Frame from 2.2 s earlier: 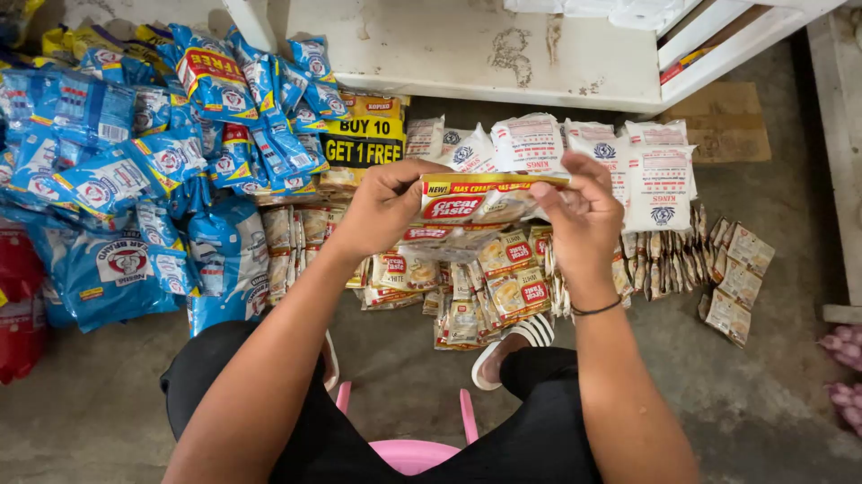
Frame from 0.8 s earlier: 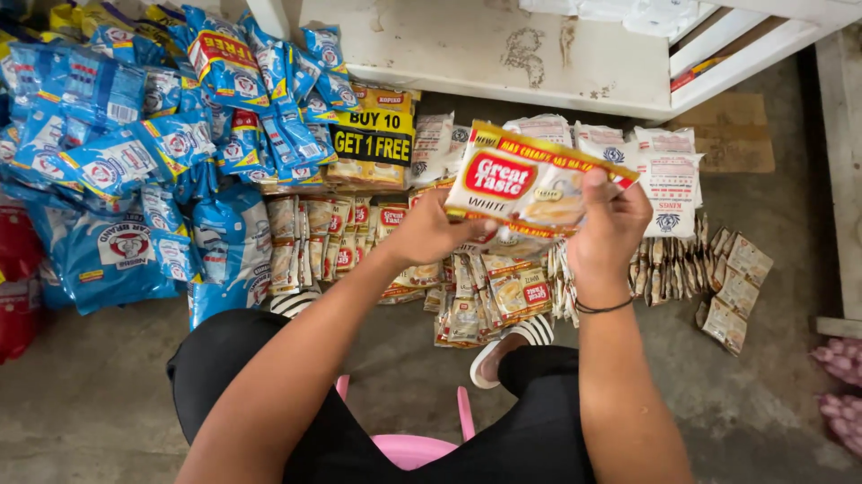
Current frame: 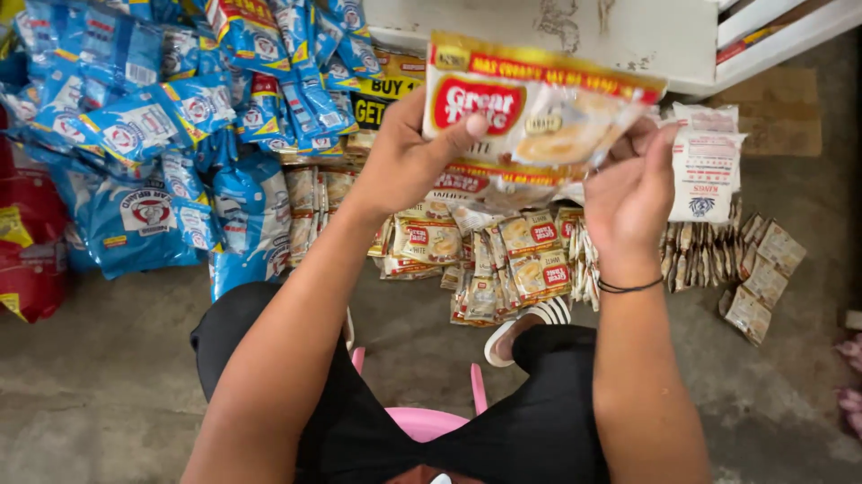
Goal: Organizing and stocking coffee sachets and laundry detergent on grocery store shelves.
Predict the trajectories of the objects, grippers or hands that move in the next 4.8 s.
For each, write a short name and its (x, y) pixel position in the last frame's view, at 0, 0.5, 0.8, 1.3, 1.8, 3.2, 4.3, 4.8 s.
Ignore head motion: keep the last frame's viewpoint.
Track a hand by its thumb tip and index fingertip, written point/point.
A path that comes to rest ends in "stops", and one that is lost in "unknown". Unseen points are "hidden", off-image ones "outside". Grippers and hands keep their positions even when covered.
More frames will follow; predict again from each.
folded white Great Taste coffee sachet bundle: (532, 132) (597, 135) (588, 179) (503, 179) (514, 196) (531, 194) (536, 185) (555, 186)
left hand: (482, 125)/(489, 99) (507, 149)/(513, 111) (488, 172)/(505, 146) (449, 150)/(461, 138) (477, 146)/(461, 118) (503, 230)/(513, 169) (490, 154)/(466, 125) (517, 204)/(497, 133)
right hand: (677, 123)/(624, 108) (545, 173)/(483, 159) (550, 153)/(506, 127) (653, 152)/(577, 98) (654, 173)/(580, 115) (600, 177)/(589, 169) (579, 174)/(580, 174) (608, 187)/(619, 167)

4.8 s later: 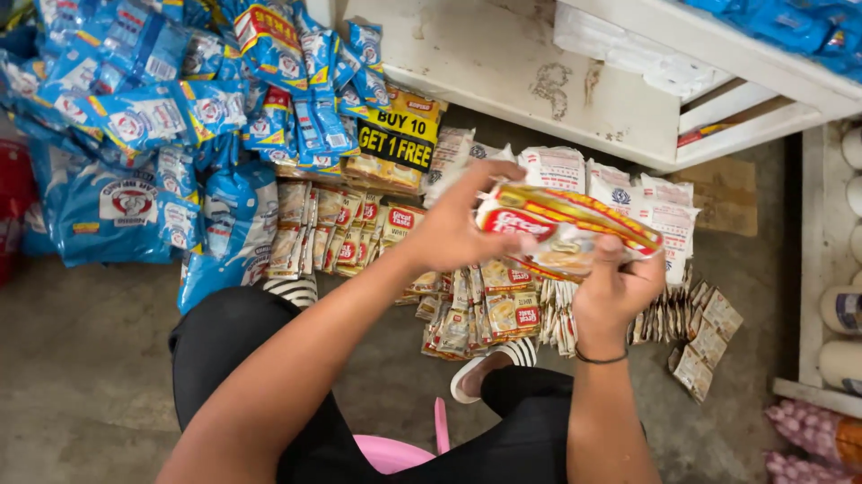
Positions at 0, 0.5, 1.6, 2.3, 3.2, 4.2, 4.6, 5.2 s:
folded white Great Taste coffee sachet bundle: (563, 233) (560, 237) (545, 218) (546, 198) (525, 138) (529, 229) (518, 238) (526, 235)
left hand: (528, 245)/(518, 178) (532, 243)/(521, 194) (519, 214)/(509, 176) (515, 221)/(507, 180) (496, 170)/(482, 137) (503, 227)/(487, 169) (498, 237)/(495, 206) (505, 246)/(509, 195)
right hand: (610, 240)/(617, 223) (598, 229)/(606, 215) (593, 258)/(583, 200) (583, 231)/(587, 204) (550, 204)/(512, 191) (651, 225)/(589, 169) (649, 229)/(574, 182) (601, 228)/(587, 195)

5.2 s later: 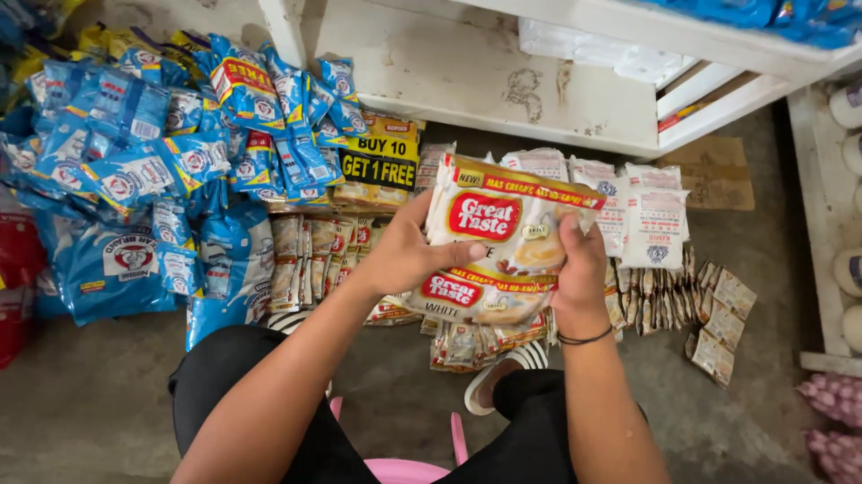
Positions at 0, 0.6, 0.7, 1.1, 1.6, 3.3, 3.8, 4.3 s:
folded white Great Taste coffee sachet bundle: (501, 239) (494, 241) (492, 249) (443, 222) (463, 226) hidden hidden (440, 209)
left hand: (479, 253)/(478, 204) (474, 249)/(461, 184) (473, 250)/(463, 195) (416, 218)/(413, 184) (450, 229)/(434, 173) unknown
right hand: (572, 222)/(556, 193) (555, 220)/(550, 208) (559, 229)/(554, 208) (499, 277)/(522, 215) (508, 254)/(531, 210) outside outside (590, 187)/(574, 156)

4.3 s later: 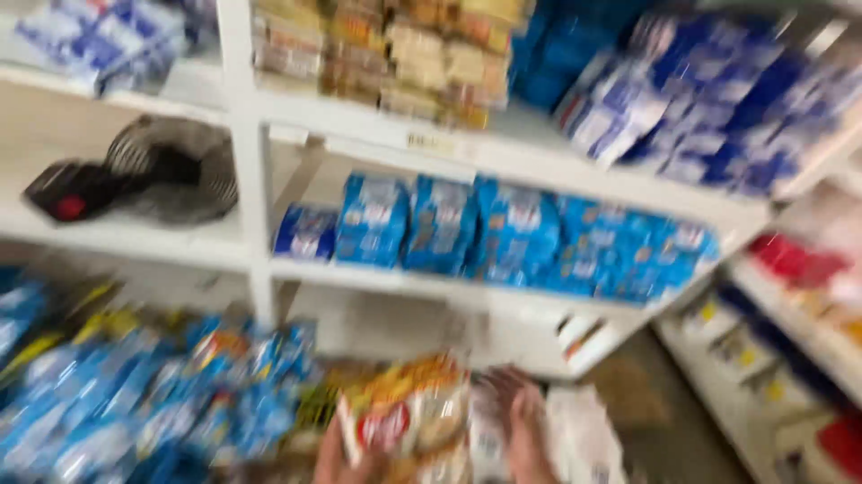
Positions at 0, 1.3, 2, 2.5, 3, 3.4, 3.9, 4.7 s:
folded white Great Taste coffee sachet bundle: (411, 423) outside (546, 133) (535, 124) (531, 111) (539, 116) (540, 151) hidden
left hand: outside/(371, 438) outside (507, 168)/(501, 167) (512, 144)/(518, 141) (515, 138)/(512, 146) (475, 220)/(480, 236) (330, 407)/(360, 409) outside
right hand: (524, 395)/(509, 369) outside (581, 142)/(599, 104) (603, 105)/(586, 114) (565, 128)/(582, 102) (511, 176)/(545, 133) (388, 463)/(387, 429) outside

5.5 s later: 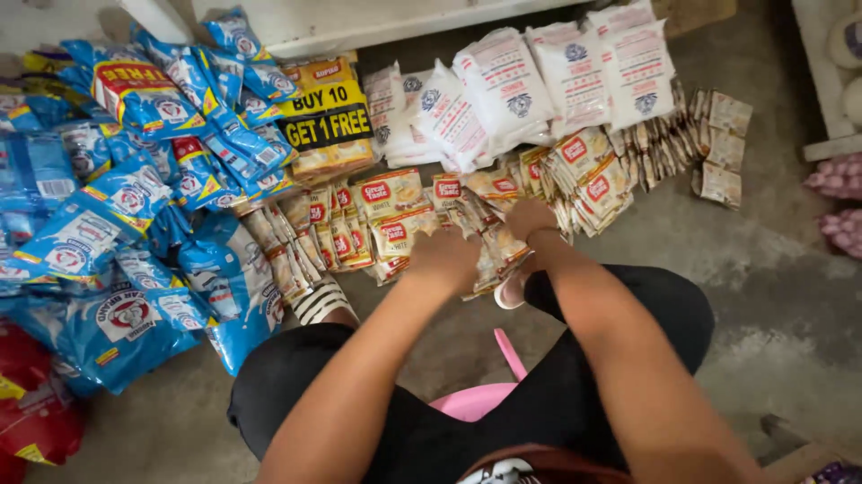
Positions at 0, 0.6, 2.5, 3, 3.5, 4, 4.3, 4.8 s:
cream Great Taste coffee sachet strip: (498, 199) (494, 147) hidden hidden (485, 202) (459, 184) (454, 146) (486, 116)
left hand: (468, 272)/(469, 247) (449, 199)/(423, 183) outside outside outside (397, 146)/(456, 174) (417, 167)/(399, 108) (452, 168)/(454, 142)
right hand: (509, 213)/(518, 214) (506, 166)/(518, 182) unknown

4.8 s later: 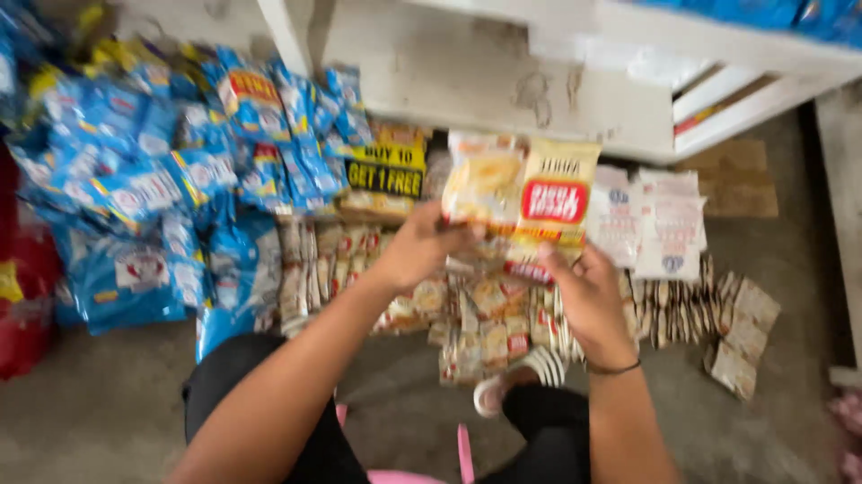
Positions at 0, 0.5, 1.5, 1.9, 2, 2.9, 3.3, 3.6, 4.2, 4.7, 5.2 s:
cream Great Taste coffee sachet strip: (519, 202) (482, 209) (511, 243) (487, 207) (494, 193) (442, 206) (512, 202) (476, 222) (503, 254) (465, 233) (509, 243)
left hand: (480, 230)/(487, 213) (449, 224)/(453, 223) (445, 203)/(482, 206) (431, 205)/(440, 159) (444, 212)/(454, 169) (349, 132)/(406, 128) (454, 242)/(459, 235) (432, 182)/(449, 179) (463, 280)/(488, 245) (425, 175)/(451, 174) (471, 273)/(485, 231)
right hand: (548, 248)/(540, 232) (509, 246)/(508, 242) (580, 247)/(570, 228) (535, 230)/(527, 215) (548, 224)/(539, 212) (484, 259)/(473, 246) (564, 217)/(552, 203) (518, 280)/(496, 248) (583, 214)/(579, 182) (492, 288)/(476, 262) (607, 208)/(565, 187)

